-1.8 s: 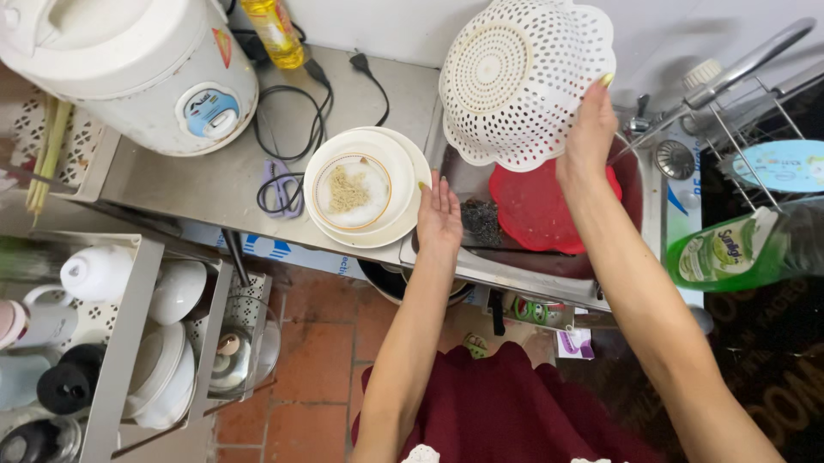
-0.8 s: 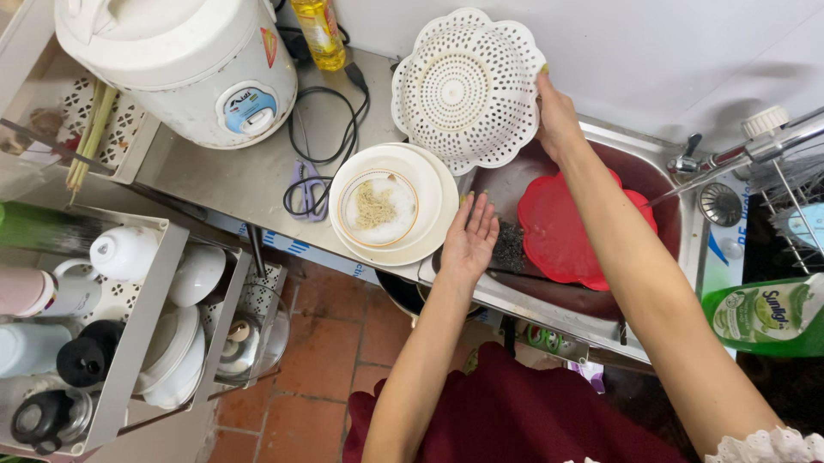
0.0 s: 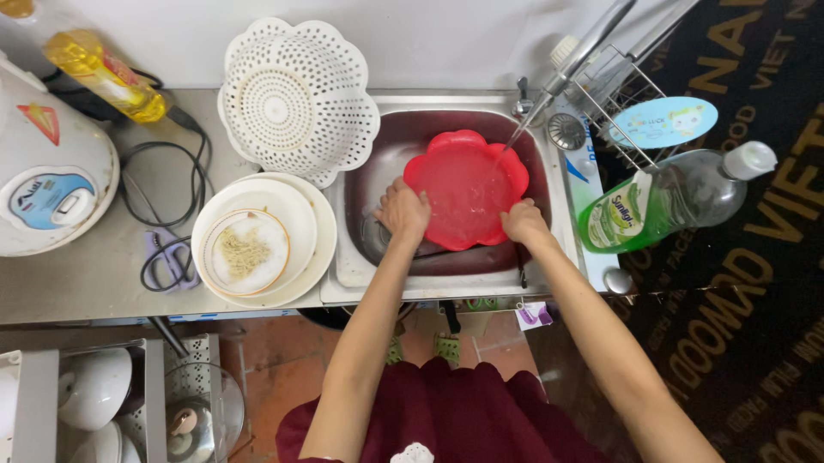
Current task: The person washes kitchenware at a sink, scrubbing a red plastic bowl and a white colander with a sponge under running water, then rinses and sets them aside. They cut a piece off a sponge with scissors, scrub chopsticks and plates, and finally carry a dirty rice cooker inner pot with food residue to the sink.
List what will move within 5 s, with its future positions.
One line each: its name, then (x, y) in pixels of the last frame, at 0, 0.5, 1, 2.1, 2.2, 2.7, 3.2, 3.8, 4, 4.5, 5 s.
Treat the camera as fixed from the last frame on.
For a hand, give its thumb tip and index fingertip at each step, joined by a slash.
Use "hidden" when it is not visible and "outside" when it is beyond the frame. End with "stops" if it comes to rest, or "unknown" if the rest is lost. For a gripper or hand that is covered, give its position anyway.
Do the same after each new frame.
red plastic bowl: (465, 189) (465, 194) (471, 192) (456, 158) (447, 153) (443, 177) (434, 176) (423, 179) (422, 177) (415, 162) (428, 195)
pale yellow sponge: (242, 251) (242, 251) (242, 251) (242, 251) (242, 251) (242, 251) (243, 255) (237, 228) (251, 205) (411, 179) (418, 136)
left hand: (424, 196)/(402, 184) (418, 184)/(398, 187) (421, 183)/(415, 198) (412, 147)/(442, 143) (433, 150)/(443, 145) (405, 178)/(409, 176) (419, 183)/(435, 185) (409, 185)/(423, 185) (406, 185)/(413, 179) (392, 184)/(413, 165) (377, 198)/(417, 179)
right hand: (505, 214)/(531, 212) (513, 206)/(527, 212) (517, 177)/(526, 194) (452, 201)/(462, 200) (439, 215)/(450, 209) (301, 232)/(287, 221) (258, 260)/(234, 232) (243, 234)/(258, 224) (260, 213)/(266, 203) (412, 199)/(414, 164) (410, 129)/(416, 118)

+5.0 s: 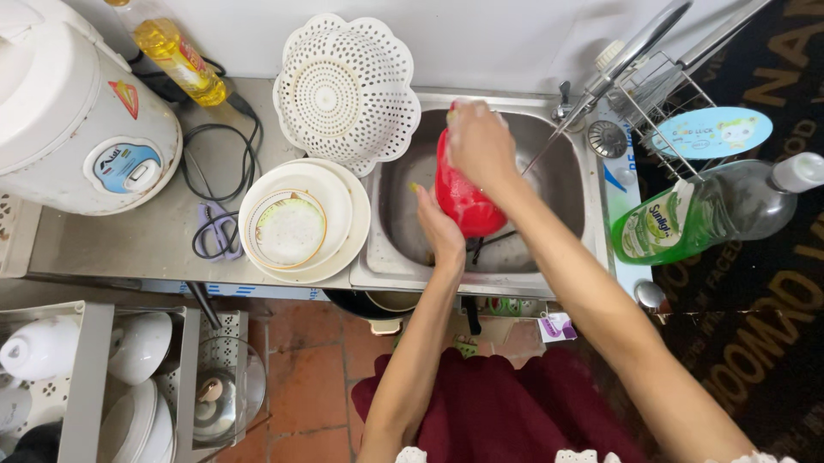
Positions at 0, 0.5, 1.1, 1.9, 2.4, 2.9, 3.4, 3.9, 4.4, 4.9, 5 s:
red plastic bowl: (466, 186) (465, 182) (449, 144) (458, 161) (465, 172) (464, 177) (491, 169) (472, 187) (490, 187) (482, 180) (489, 184)
pale yellow sponge: (461, 129) (464, 133) (482, 213) (500, 150) (521, 178) (505, 154) (553, 151) (547, 190) (443, 191) (450, 209) (441, 179)
left hand: (416, 187)/(456, 172) (435, 186)/(441, 184) (419, 161)/(442, 167) (436, 171)/(443, 172) (487, 228)/(473, 221) (500, 252)/(491, 218) (456, 212)/(457, 201) (437, 230)/(439, 207) (450, 231)/(449, 200) (431, 184)/(433, 175) (433, 184)/(438, 175)
right hand: (453, 122)/(460, 112) (464, 105)/(462, 113) (492, 193)/(475, 180) (505, 129)/(500, 108) (515, 185)/(516, 172) (501, 197)/(496, 146) (541, 179)/(553, 141) (534, 194)/(548, 178) (450, 195)/(447, 178) (446, 215)/(451, 206) (443, 185)/(450, 172)

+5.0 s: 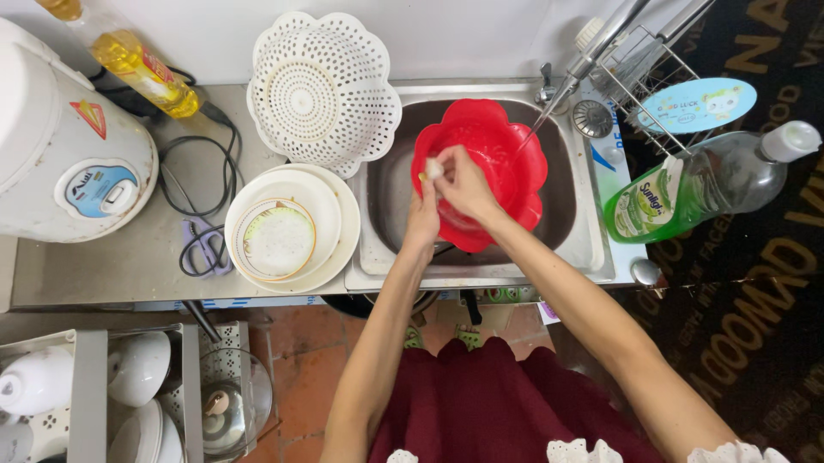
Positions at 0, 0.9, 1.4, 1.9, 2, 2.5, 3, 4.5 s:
red plastic bowl: (482, 171) (489, 181) (452, 169) (473, 185) (469, 182) (479, 169) (472, 153) (467, 157)
pale yellow sponge: (433, 168) (441, 152) (468, 192) (465, 154) (472, 172) (438, 165) (459, 193) (501, 172)
left hand: (424, 174)/(429, 164) (447, 219)/(436, 177) (417, 190)/(395, 153) (432, 202)/(420, 150) (432, 195)/(415, 149) (439, 182)/(418, 154) (445, 178)/(425, 140) (448, 208)/(436, 147)
right hand: (434, 174)/(441, 160) (442, 148)/(442, 143) (466, 205)/(467, 188) (492, 156)/(481, 142) (484, 178)/(483, 163) (448, 173)/(442, 151) (451, 198)/(446, 199) (483, 166)/(483, 182)

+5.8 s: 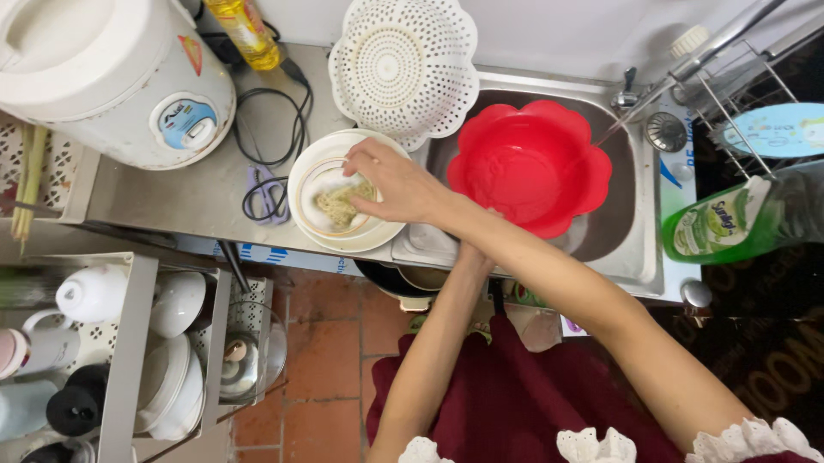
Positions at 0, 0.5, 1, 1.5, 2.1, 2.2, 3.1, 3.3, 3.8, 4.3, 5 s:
red plastic bowl: (528, 168) (538, 184) (554, 189) (553, 161) (597, 175) (597, 183) (577, 192) (578, 192) (579, 190) (580, 184) (578, 183)
left hand: (498, 211)/(497, 212) (505, 211)/(491, 188) (486, 182)/(509, 201) (509, 161)/(506, 181) (581, 157)/(556, 128) (587, 142)/(571, 119) (583, 137)/(595, 131) (583, 136)/(594, 132) (586, 132)/(592, 131) (603, 151)/(595, 108) (584, 136)/(555, 118)
right hand: (358, 201)/(357, 178) (589, 173)/(617, 158) (624, 149)/(617, 157) (615, 101)/(609, 134) (626, 135)/(618, 144) (622, 141)/(613, 149) (615, 155)/(607, 161) (615, 154)/(607, 160) (615, 151)/(607, 157) (620, 140)/(607, 149) (623, 145)/(614, 162)

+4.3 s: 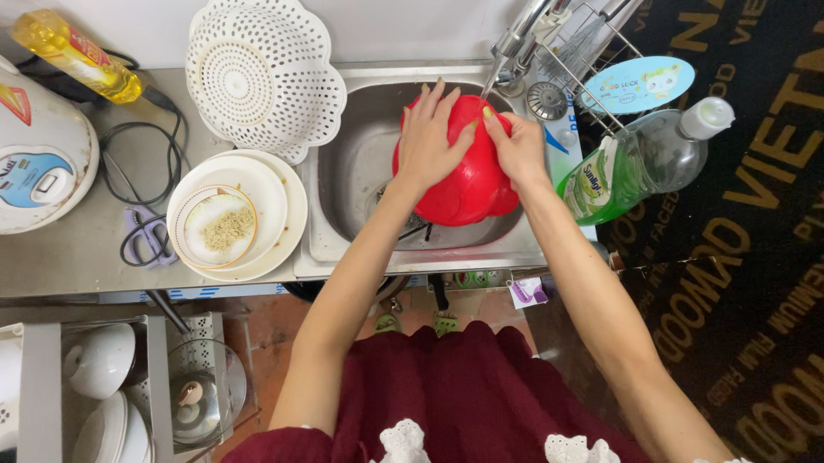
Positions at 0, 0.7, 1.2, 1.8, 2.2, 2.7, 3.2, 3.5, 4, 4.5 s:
red plastic bowl: (463, 165) (461, 164) (453, 153) (451, 162) (433, 143) (460, 175) (469, 139) (447, 148) (431, 165) (412, 160)
left hand: (472, 130)/(455, 90) (453, 119)/(429, 105) (401, 113)/(425, 124) (386, 165)/(400, 158) (352, 149)/(377, 152) (389, 171)/(397, 164) (432, 169)/(424, 154) (400, 155)/(400, 134) (397, 155)/(372, 129) (391, 202)/(359, 166)
right hand: (490, 116)/(483, 125) (488, 121)/(488, 138) (499, 120)/(494, 134) (520, 135)/(506, 132) (507, 112)/(481, 121) (519, 111)/(504, 115) (526, 116)/(526, 73) (504, 136)/(515, 116) (457, 147)/(477, 152) (427, 149)/(442, 123)

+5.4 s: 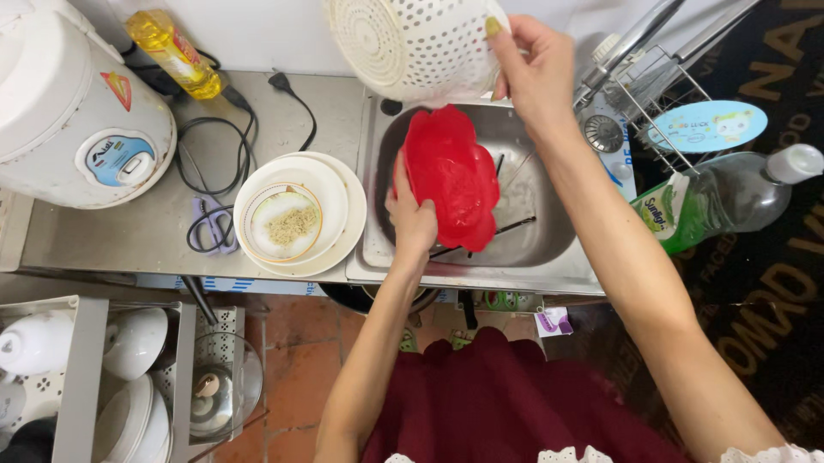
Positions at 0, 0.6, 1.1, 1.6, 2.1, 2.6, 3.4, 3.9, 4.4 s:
white flower-shaped colander: (418, 41) (495, 51) (430, 138) (454, 139) (432, 100) (433, 89) (438, 116) (423, 126) (434, 115)
red plastic bowl: (451, 177) (421, 151) (412, 148) (429, 94) (426, 47) (429, 31) (425, 59) (429, 80) (442, 72)
left hand: (427, 207)/(399, 152) (420, 195)/(399, 135) (373, 159)/(370, 140) (390, 149)/(385, 106) (343, 103)/(364, 34) (348, 82)/(370, 13) (533, 209)/(587, 257) (436, 135)/(546, 140) (462, 181)/(441, 171)
right hand: (493, 28)/(482, 32) (541, 93)/(538, 75) (467, 179)/(474, 153) (482, 86)/(516, 82) (477, 69)/(501, 28) (492, 58)/outside (476, 71)/(460, 35) (479, 96)/(469, 52) (493, 109)/(499, 36)

